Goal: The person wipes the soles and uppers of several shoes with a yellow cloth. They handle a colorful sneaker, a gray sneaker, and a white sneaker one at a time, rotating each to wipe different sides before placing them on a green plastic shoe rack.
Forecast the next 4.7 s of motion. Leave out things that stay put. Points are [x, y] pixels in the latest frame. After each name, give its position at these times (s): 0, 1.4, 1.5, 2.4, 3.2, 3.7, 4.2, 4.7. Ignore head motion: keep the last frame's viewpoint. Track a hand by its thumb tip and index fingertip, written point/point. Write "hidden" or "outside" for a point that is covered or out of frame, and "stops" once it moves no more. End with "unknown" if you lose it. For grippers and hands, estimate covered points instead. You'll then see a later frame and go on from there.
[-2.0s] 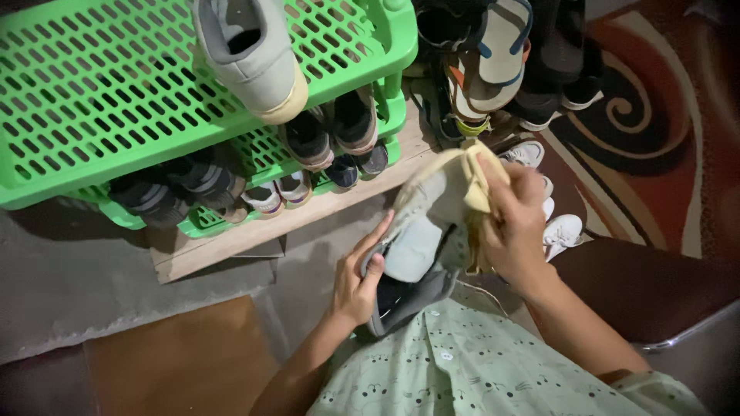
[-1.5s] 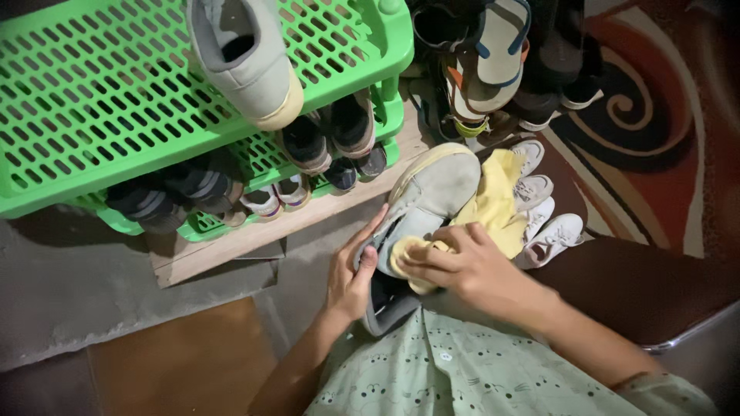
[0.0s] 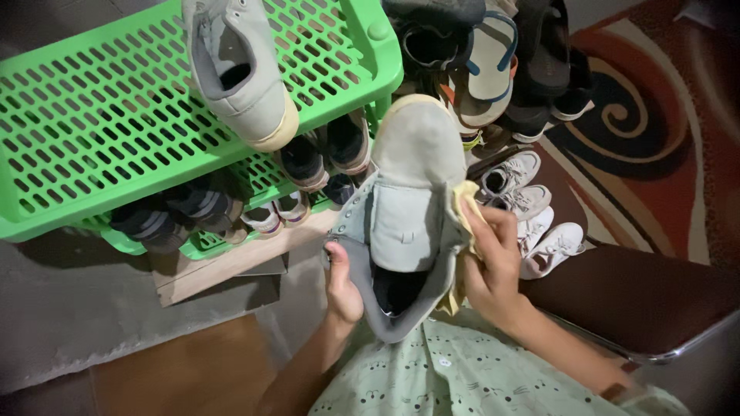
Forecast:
gray laceless sneaker: [405, 220] [401, 166] [414, 161] [356, 45] [307, 30] [310, 20] [321, 31] [321, 31]
gray laceless sneaker: [237, 67] [237, 67] [237, 67] [219, 37] [224, 42] [226, 36] [244, 45] [244, 45]
yellow cloth: [461, 231] [488, 285] [481, 287] [409, 181] [338, 114] [342, 113] [429, 132] [544, 211]
left hand: [330, 243]/[366, 225] [360, 217]/[383, 189] [376, 215]/[379, 182] [305, 139]/[254, 99] [296, 114]/[270, 105] [294, 126]/[268, 101] [371, 189]/[380, 169] [494, 197]/[502, 174]
right hand: [474, 250]/[463, 211] [487, 311]/[491, 283] [477, 297]/[482, 278] [385, 191]/[417, 139] [323, 135]/[331, 82] [328, 132]/[336, 81] [423, 139]/[459, 101] [553, 208]/[577, 182]

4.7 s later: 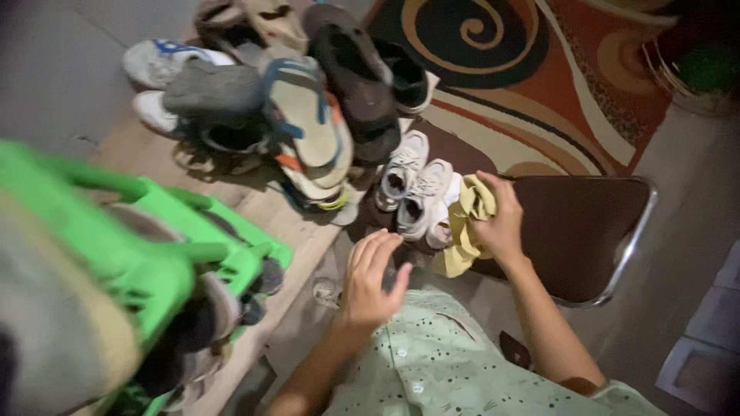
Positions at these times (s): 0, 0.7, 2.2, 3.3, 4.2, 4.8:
yellow cloth: [465, 222] [465, 251] [463, 252] outside outside outside
chunky white sneaker with gray accents: [423, 199] [423, 199] [412, 204] [279, 386] [240, 395] outside
left hand: [403, 267]/[396, 240] [414, 251]/[401, 229] [426, 263]/[410, 254] outside outside outside
right hand: [471, 211]/[479, 175] [453, 241]/[445, 218] [471, 239]/[456, 206] outside/[358, 393] outside outside

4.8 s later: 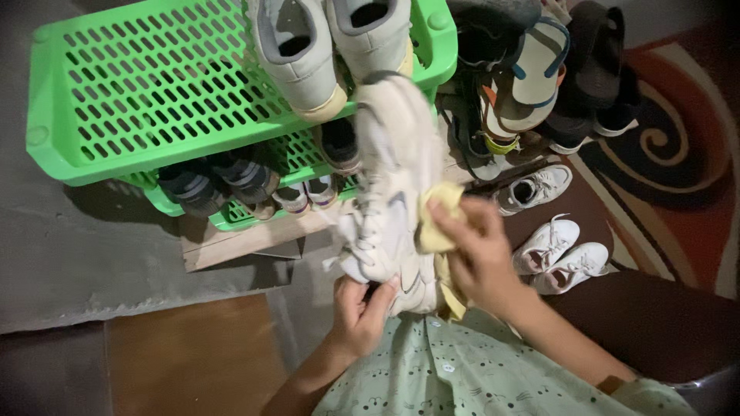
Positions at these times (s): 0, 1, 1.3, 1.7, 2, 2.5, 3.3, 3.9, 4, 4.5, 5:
yellow cloth: [441, 229] [442, 285] [428, 267] [469, 225] [436, 274] [442, 271] [490, 257] [471, 275] [476, 265] [444, 275] [458, 276]
chunky white sneaker with gray accents: [393, 194] [382, 185] [399, 186] [417, 203] [403, 194] [418, 203] [439, 226] [426, 222] [411, 224] [392, 218] [385, 233]
left hand: [390, 279]/[394, 269] [383, 265]/[382, 263] [393, 274]/[393, 264] [397, 286]/[395, 282] [383, 282]/[386, 271] [383, 286]/[385, 278] [389, 306]/[390, 301] [388, 269]/[360, 245] [380, 266]/[355, 248] [357, 261]/[339, 246] [354, 268]/[345, 254]
right hand: [462, 245]/[438, 213] [476, 277]/[442, 259] [445, 267]/[421, 237] [482, 232]/[476, 197] [460, 272]/[441, 250] [467, 259]/[450, 234] [470, 241]/[533, 189] [462, 248]/[526, 216] [471, 245]/[511, 208] [462, 269]/[447, 242] [448, 262]/[459, 246]

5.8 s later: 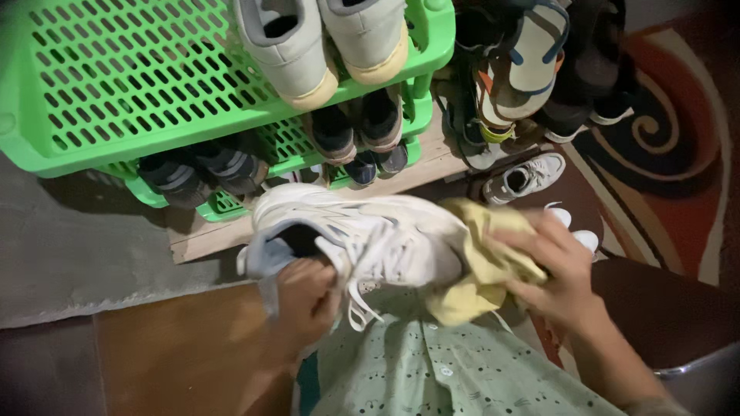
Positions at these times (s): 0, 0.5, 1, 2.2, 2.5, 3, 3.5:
yellow cloth: [482, 260] [479, 286] [471, 295] [472, 280] [490, 289] [455, 295] [441, 296]
chunky white sneaker with gray accents: [361, 240] [367, 245] [371, 244] [369, 210] [367, 217] [343, 207] [359, 218]
left hand: [334, 284]/[330, 291] [338, 271]/[345, 258] [352, 274]/[356, 266] [374, 243]/[356, 223] [375, 254]/[357, 237] [354, 262]/[338, 250] [363, 273]/[354, 260]
right hand: [474, 279]/[484, 236] [486, 291]/[482, 264] [477, 283]/[448, 260] [447, 283]/[464, 241] [481, 281]/[470, 256] [474, 289]/[439, 268] [446, 290]/[429, 276]

